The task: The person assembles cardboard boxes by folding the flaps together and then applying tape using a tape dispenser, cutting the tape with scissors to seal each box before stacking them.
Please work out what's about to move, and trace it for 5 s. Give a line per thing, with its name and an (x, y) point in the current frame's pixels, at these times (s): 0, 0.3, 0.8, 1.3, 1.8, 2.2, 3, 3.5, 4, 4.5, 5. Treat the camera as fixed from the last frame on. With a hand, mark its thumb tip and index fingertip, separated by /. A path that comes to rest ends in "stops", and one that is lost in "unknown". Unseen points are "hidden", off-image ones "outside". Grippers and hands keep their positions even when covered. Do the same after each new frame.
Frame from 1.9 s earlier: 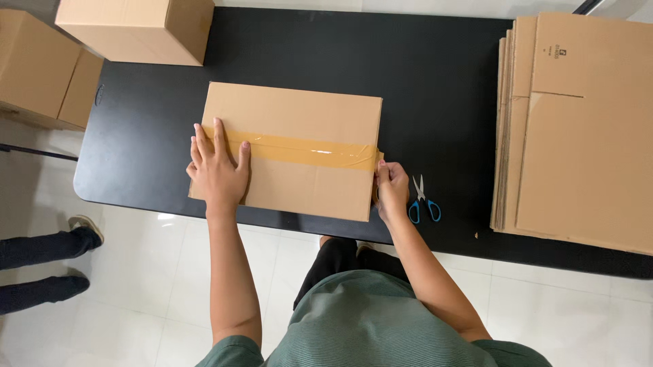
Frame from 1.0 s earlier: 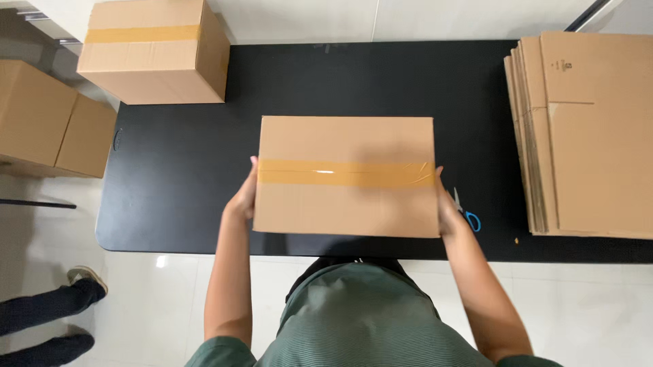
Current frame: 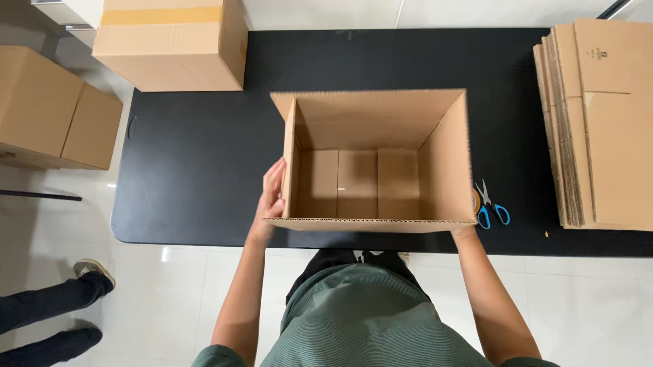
cardboard box being taped: (372, 163) (373, 182) (369, 185) (368, 185) (365, 190) (367, 195) (369, 197) (366, 196) stops
roll of brown packing tape: (474, 201) (474, 201) (474, 201) (474, 201) (474, 201) (474, 201) (419, 181) (355, 185) (347, 184) (345, 183) (337, 188)
left hand: (280, 204)/(282, 163) (314, 229)/(310, 188) (310, 241)/(321, 191) (330, 221)/(326, 164) (375, 173)/(369, 139) (370, 198)/(371, 173) (355, 191)/(361, 179) (332, 186)/(332, 167) (343, 187)/(332, 170) (335, 189)/(328, 177) (317, 181)/(315, 181)
right hand: (434, 192)/(423, 181) (440, 210)/(430, 194) (420, 216)/(411, 190) (463, 196)/(454, 172) (428, 206)/(454, 189) (467, 226)/(471, 212) (443, 175)/(431, 169) (362, 175)/(353, 180) (355, 178)/(349, 185) (349, 178)/(342, 182) (331, 180)/(328, 183)

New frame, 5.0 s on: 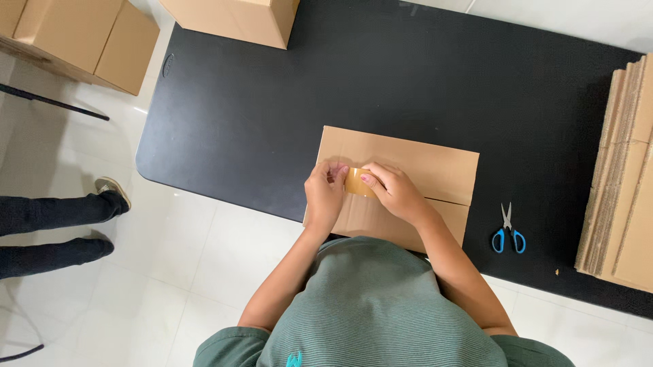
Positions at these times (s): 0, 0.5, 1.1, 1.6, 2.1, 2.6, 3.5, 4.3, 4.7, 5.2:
roll of brown packing tape: (365, 182) (362, 183) (360, 184) (361, 181) (365, 181) (359, 182) (379, 197) stops
left hand: (346, 169)/(345, 169) (345, 172)/(343, 170) (343, 172)/(337, 163) (341, 178)/(337, 167) (344, 178)/(336, 164) (319, 170)/(320, 171) (292, 172)/(292, 176) (307, 172)/(306, 175) (319, 176)/(319, 177) (307, 180)/(307, 163)
right hand: (362, 174)/(358, 175) (360, 176)/(357, 177) (359, 180)/(357, 179) (360, 179)/(359, 175) (360, 179)/(363, 172) (359, 194)/(371, 174) (370, 203)/(383, 184) (367, 205)/(380, 185) (370, 205)/(380, 184) (373, 206)/(381, 185)

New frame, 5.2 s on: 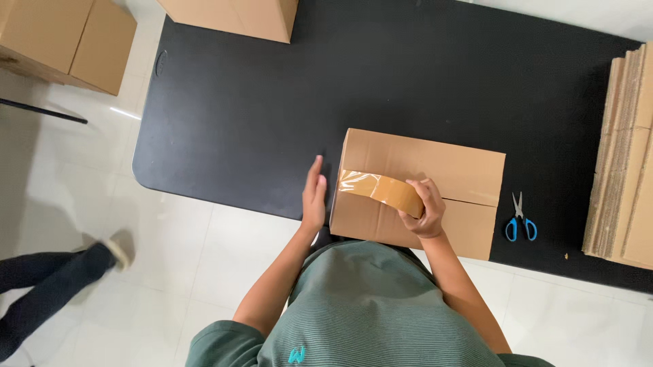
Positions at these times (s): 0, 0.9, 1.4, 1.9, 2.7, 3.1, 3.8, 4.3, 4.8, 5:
cardboard box being taped: (417, 193) (424, 196) (429, 194) (431, 192) (427, 190) (426, 189) (428, 189) (416, 186) (433, 187) (429, 187)
roll of brown packing tape: (402, 196) (437, 199) (524, 213) (544, 214) (524, 211) (513, 208) (516, 206) (495, 207) (506, 211) (505, 211)
left hand: (326, 178)/(324, 161) (361, 219)/(369, 148) (366, 217)/(377, 148) (370, 217)/(376, 149) (369, 216)/(374, 150) (370, 217)/(374, 151) (532, 251)/(521, 199) (373, 170)/(355, 146) (437, 160)/(429, 133) (496, 204)/(504, 172)
right hand: (400, 202)/(407, 181) (437, 202)/(440, 184) (524, 212)/(525, 203) (541, 214)/(543, 208) (517, 214)/(527, 201) (507, 211)/(513, 201) (508, 203)/(511, 199) (490, 206)/(500, 195) (514, 228)/(547, 217) (497, 219)/(524, 207)

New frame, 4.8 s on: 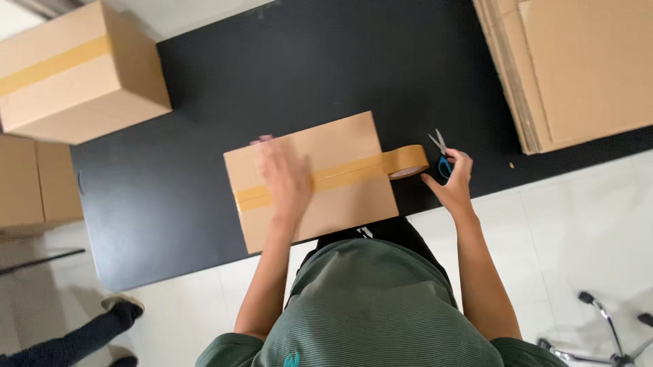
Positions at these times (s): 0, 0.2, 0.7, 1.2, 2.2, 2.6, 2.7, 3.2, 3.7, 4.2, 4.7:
roll of brown packing tape: (407, 162) (408, 162) (426, 161) (448, 147) (463, 137) (462, 140) (460, 138) (458, 141) (464, 139) (453, 155) (445, 146)
blue-handled scissors: (445, 155) (445, 155) (445, 155) (445, 155) (434, 208) (419, 187) (419, 183) (417, 186) (425, 186) (478, 164) (468, 155)
left hand: (301, 157)/(277, 140) (379, 166)/(366, 136) (396, 170)/(384, 142) (448, 143)/(437, 140) (455, 143)/(451, 144) (454, 145)/(450, 145) (453, 144)/(449, 145) (450, 146)/(447, 145) (465, 157)/(463, 148) (457, 177)/(460, 172) (447, 178)/(449, 171)
right hand: (421, 174)/(444, 149) (409, 172)/(428, 148) (433, 165)/(437, 138) (448, 150)/(461, 128) (432, 217)/(433, 207) (419, 185)/(412, 195) (418, 182)/(412, 192) (418, 195)/(414, 196) (426, 186)/(428, 188) (468, 182)/(484, 169) (432, 147)/(431, 146)

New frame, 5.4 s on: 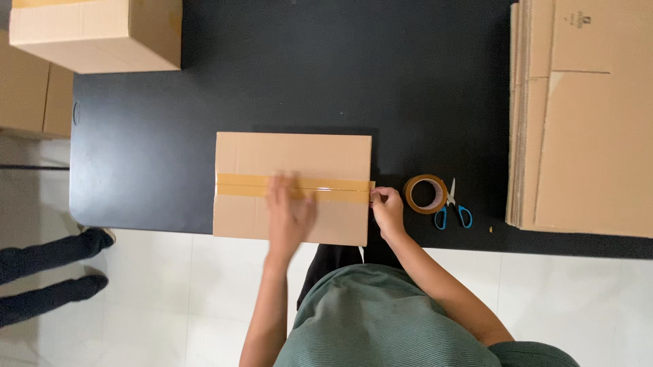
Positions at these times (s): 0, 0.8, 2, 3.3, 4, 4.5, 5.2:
cardboard box being taped: (293, 189) (289, 185) (264, 197) (286, 182) (288, 184) (302, 177) (290, 181)
left hand: (313, 200)/(300, 181) (226, 183)/(216, 176) (153, 186)/(170, 188) (282, 207)/(276, 178) (218, 195)/(205, 173) (216, 193)/(228, 180) (223, 234)/(204, 213)
right hand: (372, 191)/(373, 191) (374, 192)/(378, 183) (368, 184)/(355, 192) (284, 214)/(294, 180) (342, 202)/(364, 172) (365, 196)/(368, 188) (345, 226)/(355, 201)

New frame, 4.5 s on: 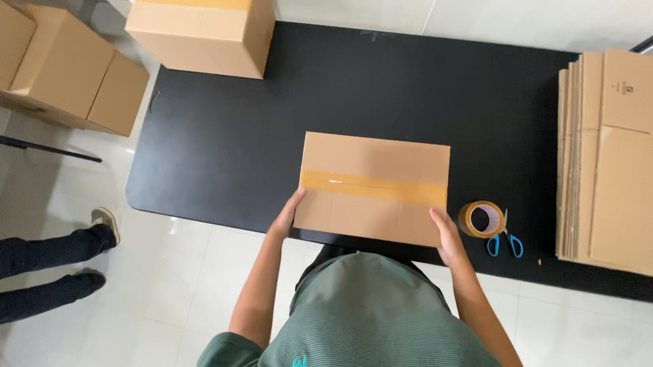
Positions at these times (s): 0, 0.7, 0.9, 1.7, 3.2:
cardboard box being taped: (372, 189) (364, 189) (346, 164) outside outside
left hand: (307, 186)/(308, 180) (307, 225)/(285, 205) (278, 199)/(255, 178) outside (238, 138)/(225, 118)
right hand: (431, 214)/(430, 208) (418, 237)/(424, 216) (399, 212)/(408, 188) outside (272, 125)/(284, 114)

